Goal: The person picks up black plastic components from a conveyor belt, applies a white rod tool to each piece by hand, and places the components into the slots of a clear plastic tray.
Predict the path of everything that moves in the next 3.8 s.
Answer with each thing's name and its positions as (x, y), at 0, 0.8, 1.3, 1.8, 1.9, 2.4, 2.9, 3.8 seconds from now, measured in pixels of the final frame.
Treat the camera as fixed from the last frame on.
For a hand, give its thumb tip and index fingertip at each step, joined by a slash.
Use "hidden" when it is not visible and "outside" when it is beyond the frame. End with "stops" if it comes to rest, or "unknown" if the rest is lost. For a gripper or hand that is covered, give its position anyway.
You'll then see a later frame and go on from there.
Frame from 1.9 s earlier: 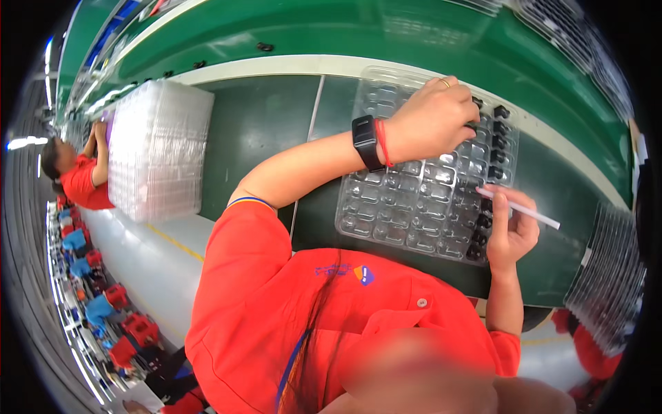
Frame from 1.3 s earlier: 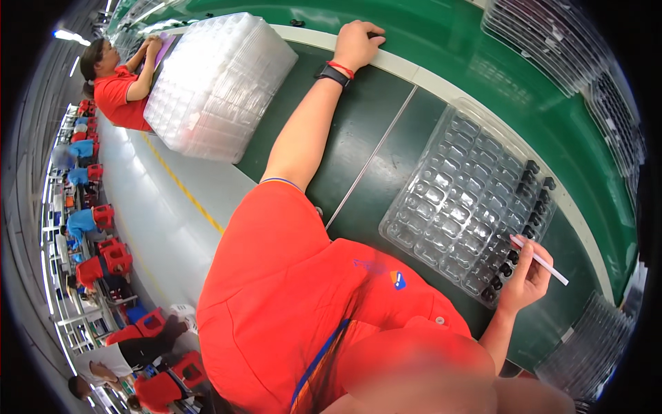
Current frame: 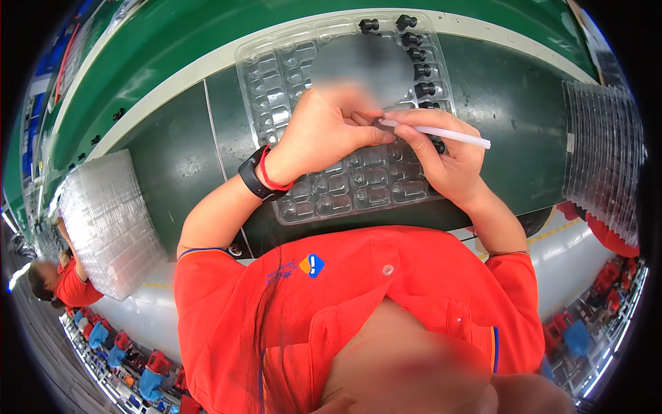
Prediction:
white rod tool: (435, 131) (450, 136) (449, 135) (447, 132) (446, 131) (464, 130) (433, 129) (449, 138)
black plastic component: (382, 123) (371, 69) (379, 74) stops
black plastic component: hidden (122, 107) (122, 107) (133, 98) (132, 97) (353, 102) (376, 124) (377, 114)
left hand: (385, 135)/(373, 123) (372, 80)/(382, 59) (358, 68)/(354, 57) (138, 96)/(131, 91) (135, 93)/(128, 92) (356, 117)/(354, 90) (383, 137)/(371, 123) (376, 124)/(375, 105)
right hand: (405, 129)/(401, 119) (417, 129)/(412, 123) (416, 129)/(413, 123) (414, 127)/(412, 121) (415, 127)/(413, 123) (429, 119)/(429, 110) (399, 128)/(395, 118) (410, 126)/(407, 118)

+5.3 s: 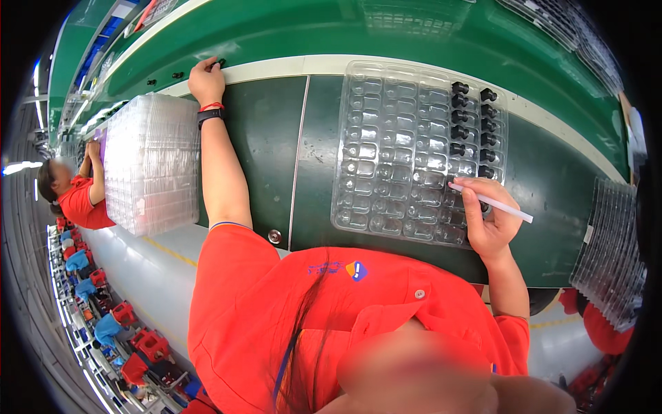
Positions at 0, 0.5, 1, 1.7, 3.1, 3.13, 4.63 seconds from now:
white rod tool: (491, 202) (500, 204) (488, 189) (482, 192) (501, 187) (502, 189) (494, 204)
black plastic component: (217, 64) (422, 104) (452, 172) (447, 175) (456, 165) stops
black plastic component: (178, 75) (178, 75) (178, 75) (178, 75) (178, 75) (178, 75) (452, 180)
left hand: (217, 64)/(213, 57) (410, 114)/(412, 94) (444, 183)/(439, 169) (444, 186)/(436, 171) (389, 87)/(387, 76) (378, 75)/(375, 64) (445, 186)/(447, 172)
right hand: (467, 189)/(467, 185) (479, 183)/(480, 175) (463, 183)/(466, 176) (457, 183)/(461, 176) (480, 178)/(481, 173) (482, 179)/(483, 174) (473, 189)/(476, 183)

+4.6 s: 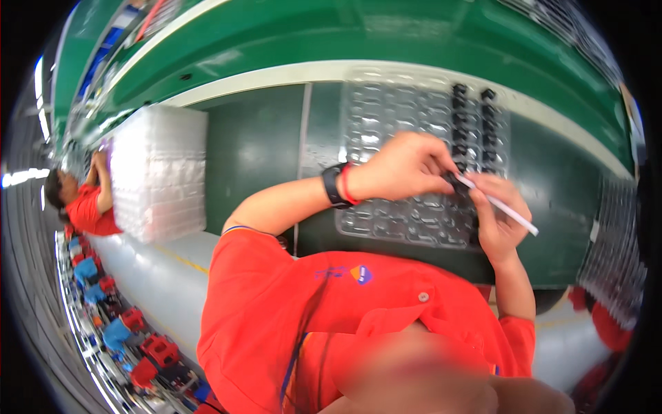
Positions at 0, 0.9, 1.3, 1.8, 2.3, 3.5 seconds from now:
white rod tool: (496, 204) (484, 194) (481, 195) (521, 182) (519, 178) (527, 148)
black plastic component: (454, 181) (446, 174) (445, 175) (443, 165) (455, 181) (599, 318)
left hand: (447, 187)/(449, 173) (445, 184)/(437, 171) (443, 182)/(437, 170) (446, 178)/(441, 163) (452, 194)/(463, 183) unknown
right hand: (476, 189)/(478, 183) (461, 186)/(462, 177) (459, 185)/(460, 176) (500, 172)/(500, 163) (497, 166)/(497, 161) (508, 140)/(509, 137)

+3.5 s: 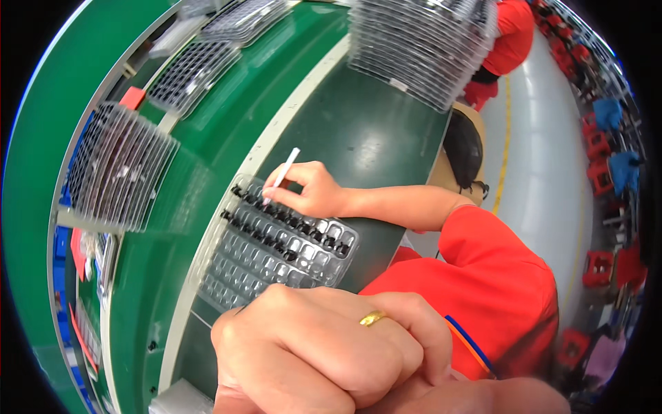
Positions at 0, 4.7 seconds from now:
white rod tool: (281, 176) (292, 165)
right hand: (269, 195)/(267, 192) (284, 165)/(283, 166)

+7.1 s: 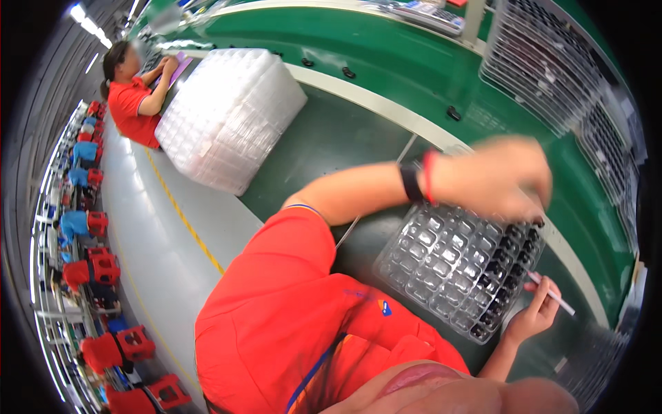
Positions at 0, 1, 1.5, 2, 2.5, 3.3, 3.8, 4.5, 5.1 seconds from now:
white rod tool: (551, 294) (527, 281) (502, 276) (500, 277) (502, 272) (539, 291) (535, 292) (536, 292) (513, 287)
black plastic component: (453, 113) (489, 246) (485, 242) (484, 245) (484, 245) (482, 290) stops
black plastic component: (349, 72) (349, 72) (349, 72) (349, 72) (349, 72) (349, 72) (349, 72) (409, 96) (476, 255)
left hand: (535, 214)/(538, 202) (481, 255)/(487, 241) (479, 254)/(478, 237) (477, 252)/(480, 238) (479, 254)/(478, 238) (460, 294)/(472, 293) (462, 298)/(466, 287) (413, 97)/(413, 88) (468, 268)/(476, 252)
right hand: (545, 282)/(544, 275) (509, 269)/(518, 264) (491, 260)/(498, 260) (488, 261)/(497, 262) (489, 258)/(496, 256) (529, 271)/(537, 270) (527, 273)/(532, 271) (527, 275)/(532, 273) (496, 273)/(503, 269)

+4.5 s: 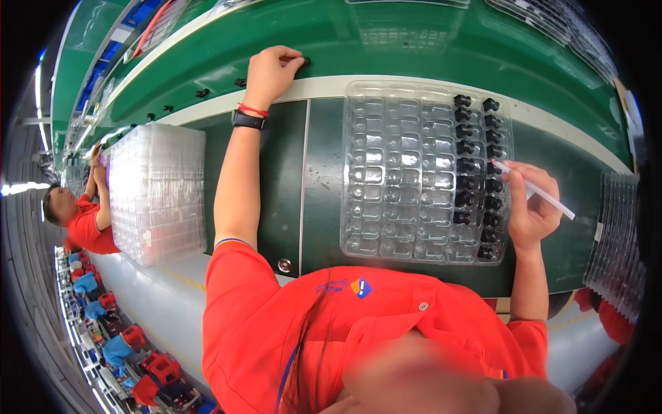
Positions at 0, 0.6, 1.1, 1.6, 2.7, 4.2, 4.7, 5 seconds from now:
white rod tool: (535, 188) (504, 196) (487, 198) (483, 194) (535, 172) (523, 118) (524, 156) (484, 189)
clear plastic slotted tray: (426, 171) (426, 171) (426, 171) (426, 171) (426, 171) (422, 154) stops
black plastic component: (302, 61) (462, 183) (458, 184) (451, 186) (456, 221) stops
black plastic component: (240, 82) (240, 82) (240, 82) (240, 82) (240, 82) (349, 92) (435, 149) (441, 169)
left hand: (302, 61)/(299, 52) (445, 199)/(444, 177) (445, 197)/(437, 182) (442, 197)/(434, 183) (439, 167)/(439, 148) (352, 89)/(352, 83) (431, 156)/(433, 136) (436, 177)/(435, 161)
right hand: (514, 173)/(518, 169) (477, 189)/(482, 181) (462, 192)/(467, 185) (458, 191)/(460, 185) (518, 165)/(517, 158) (527, 111)/(521, 110) (501, 149)/(503, 144) (456, 178)/(465, 175)

